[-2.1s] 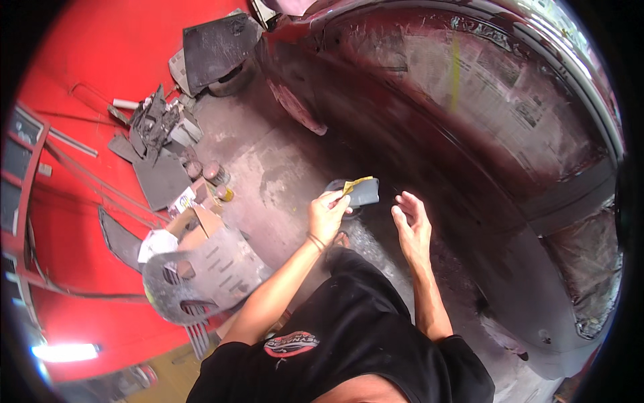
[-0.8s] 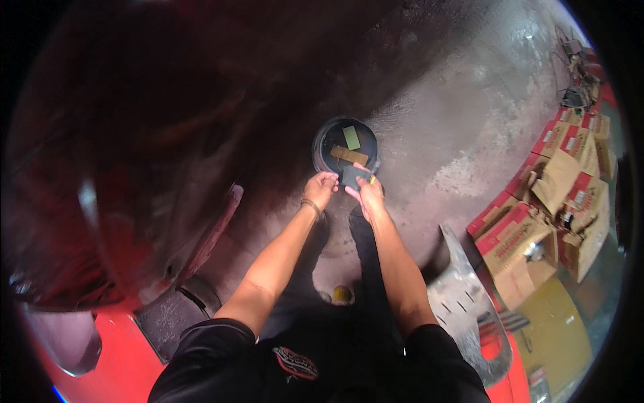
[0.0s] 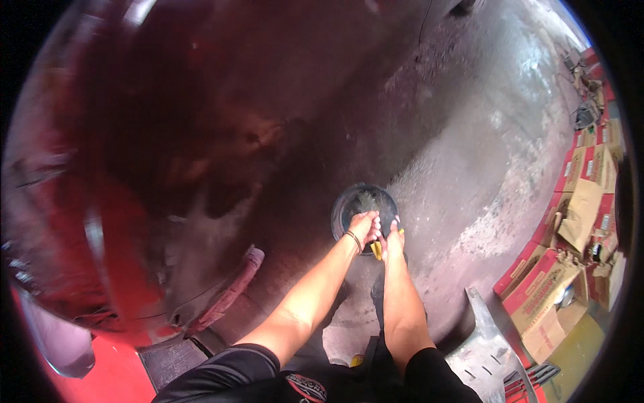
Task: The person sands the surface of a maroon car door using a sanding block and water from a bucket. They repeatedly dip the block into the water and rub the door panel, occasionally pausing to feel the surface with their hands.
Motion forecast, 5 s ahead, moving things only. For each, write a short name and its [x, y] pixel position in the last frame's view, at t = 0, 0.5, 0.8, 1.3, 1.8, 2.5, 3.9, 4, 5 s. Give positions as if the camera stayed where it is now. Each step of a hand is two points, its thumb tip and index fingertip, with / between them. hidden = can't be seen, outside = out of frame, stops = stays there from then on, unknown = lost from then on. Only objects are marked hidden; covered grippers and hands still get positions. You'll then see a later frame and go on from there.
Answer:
gray sandpaper wrapped around a yellow sanding pad: [385, 234] [390, 185] [180, 60] hidden hidden hidden hidden hidden hidden
left hand: [375, 214]/[376, 220] [364, 184]/[370, 194] [81, 89]/[107, 22] [141, 189]/[114, 127] unknown
right hand: [393, 220]/[393, 214] [408, 177]/[403, 163] [170, 103]/[215, 50] [219, 2]/outside [211, 11]/outside [164, 126]/[201, 77] outside outside outside

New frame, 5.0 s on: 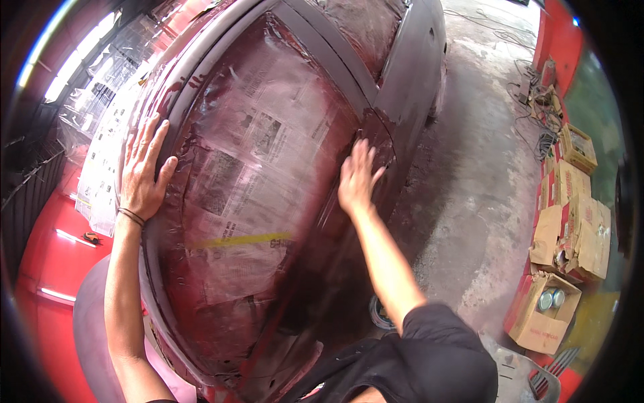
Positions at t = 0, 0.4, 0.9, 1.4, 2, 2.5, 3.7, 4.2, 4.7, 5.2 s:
left hand: [171, 157]/[164, 120] [169, 159]/[162, 122] [167, 159]/[161, 121] [161, 158]/[158, 121] [156, 153]/[156, 121] [176, 245]/[155, 214] [201, 326]/[184, 311] unknown
right hand: [345, 167]/[359, 147] [366, 144]/[375, 129] [368, 156]/[379, 139] [369, 170]/[381, 153] [370, 174]/[381, 155] [320, 243]/[337, 221] [265, 330]/[276, 315] [272, 302]/[281, 284] [263, 322]/[274, 305] [272, 338]/[285, 323]

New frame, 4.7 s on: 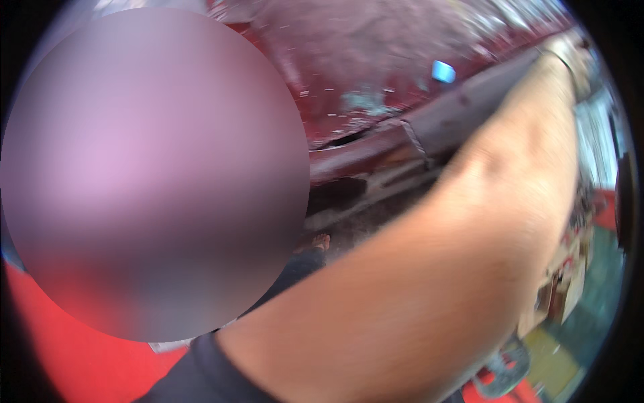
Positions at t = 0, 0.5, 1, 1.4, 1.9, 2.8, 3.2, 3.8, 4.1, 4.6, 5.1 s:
right hand: [478, 117]/[494, 113] [489, 142]/[503, 138] [427, 158]/[448, 148] [494, 143]/[502, 138] [478, 149]/[489, 145] [423, 156]/[453, 146] [481, 136]/[500, 131] [467, 140]/[488, 136] [523, 118]/[530, 118] [538, 111]/[543, 111] [548, 110]/[551, 108]

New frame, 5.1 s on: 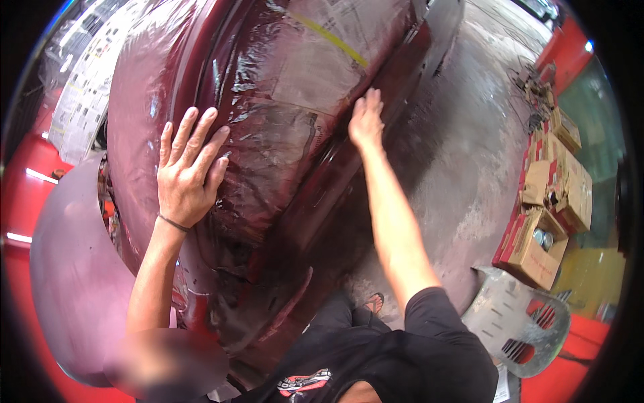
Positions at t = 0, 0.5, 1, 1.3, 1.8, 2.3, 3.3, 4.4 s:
gray sandpaper wrapped around a yellow sanding pad: hidden hidden [430, 212] [442, 264] [414, 236] [390, 212] hidden hidden
left hand: [216, 157]/[225, 129] [263, 201]/[259, 178] [392, 333]/[388, 333] [413, 344]/[412, 345] [370, 336]/[391, 310] [375, 278]/[384, 271] [384, 283]/[393, 278] [373, 260]/[365, 260]
right hand: [355, 107]/[367, 95] [370, 100]/[378, 88] [426, 204]/[420, 197] [442, 256]/[436, 253] [416, 226]/[417, 239] [386, 210]/[387, 205] [383, 225]/[387, 225] [384, 244]/[378, 238]

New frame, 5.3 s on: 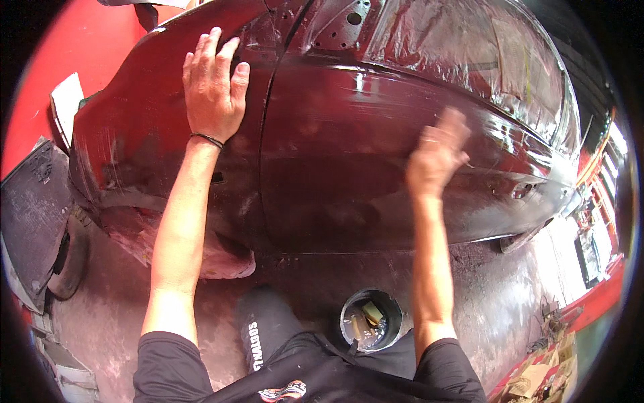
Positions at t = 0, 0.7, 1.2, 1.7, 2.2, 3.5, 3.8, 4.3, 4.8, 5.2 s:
gray sandpaper wrapped around a yellow sanding pad: hidden hidden hidden [483, 160] [436, 132] hidden [389, 122] [453, 157] [489, 182] [414, 264]
left hand: [243, 65]/[236, 41] [262, 69]/[253, 44] [262, 67]/[253, 44] [227, 62]/[227, 41] unknown
right hand: [421, 133]/[438, 111] [329, 113]/[326, 84] [296, 114]/[298, 78] [475, 146]/[490, 139] [432, 139]/[446, 115] [484, 171]/[491, 169] [371, 130]/[399, 106] [404, 118]/[426, 97] [501, 192]/[497, 180] [431, 267]/[426, 255]

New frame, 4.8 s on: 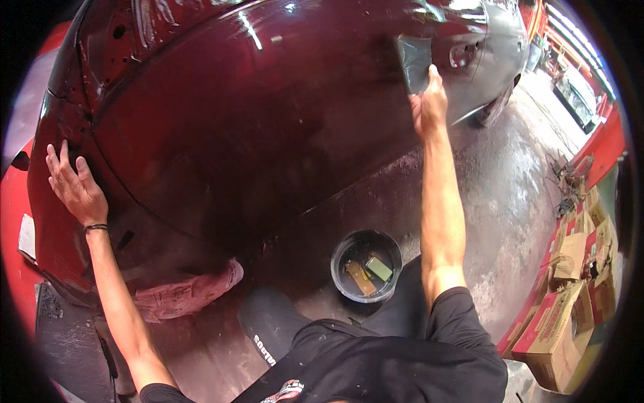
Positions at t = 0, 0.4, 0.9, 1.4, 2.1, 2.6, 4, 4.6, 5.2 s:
gray sandpaper wrapped around a yellow sanding pad: [415, 63] [380, 191] [384, 215] [387, 241] [378, 233] [371, 229] hidden [336, 11] [471, 16]
left hand: [79, 158]/[63, 139] [268, 220]/[265, 198] [353, 291]/[351, 281] [371, 239]/[373, 235] [366, 237]/[356, 225] [359, 236]/[349, 224] [362, 283]/[360, 279] [328, 8]/outside [304, 33]/[319, 5]
right hand: [435, 68]/[426, 57] [399, 186]/[389, 174] [353, 280]/[357, 281] [388, 227]/[379, 221] [386, 243]/[386, 223] [385, 229]/[387, 219] [363, 281]/[366, 280] [335, 22]/[359, 0] [457, 12]/[467, 4]

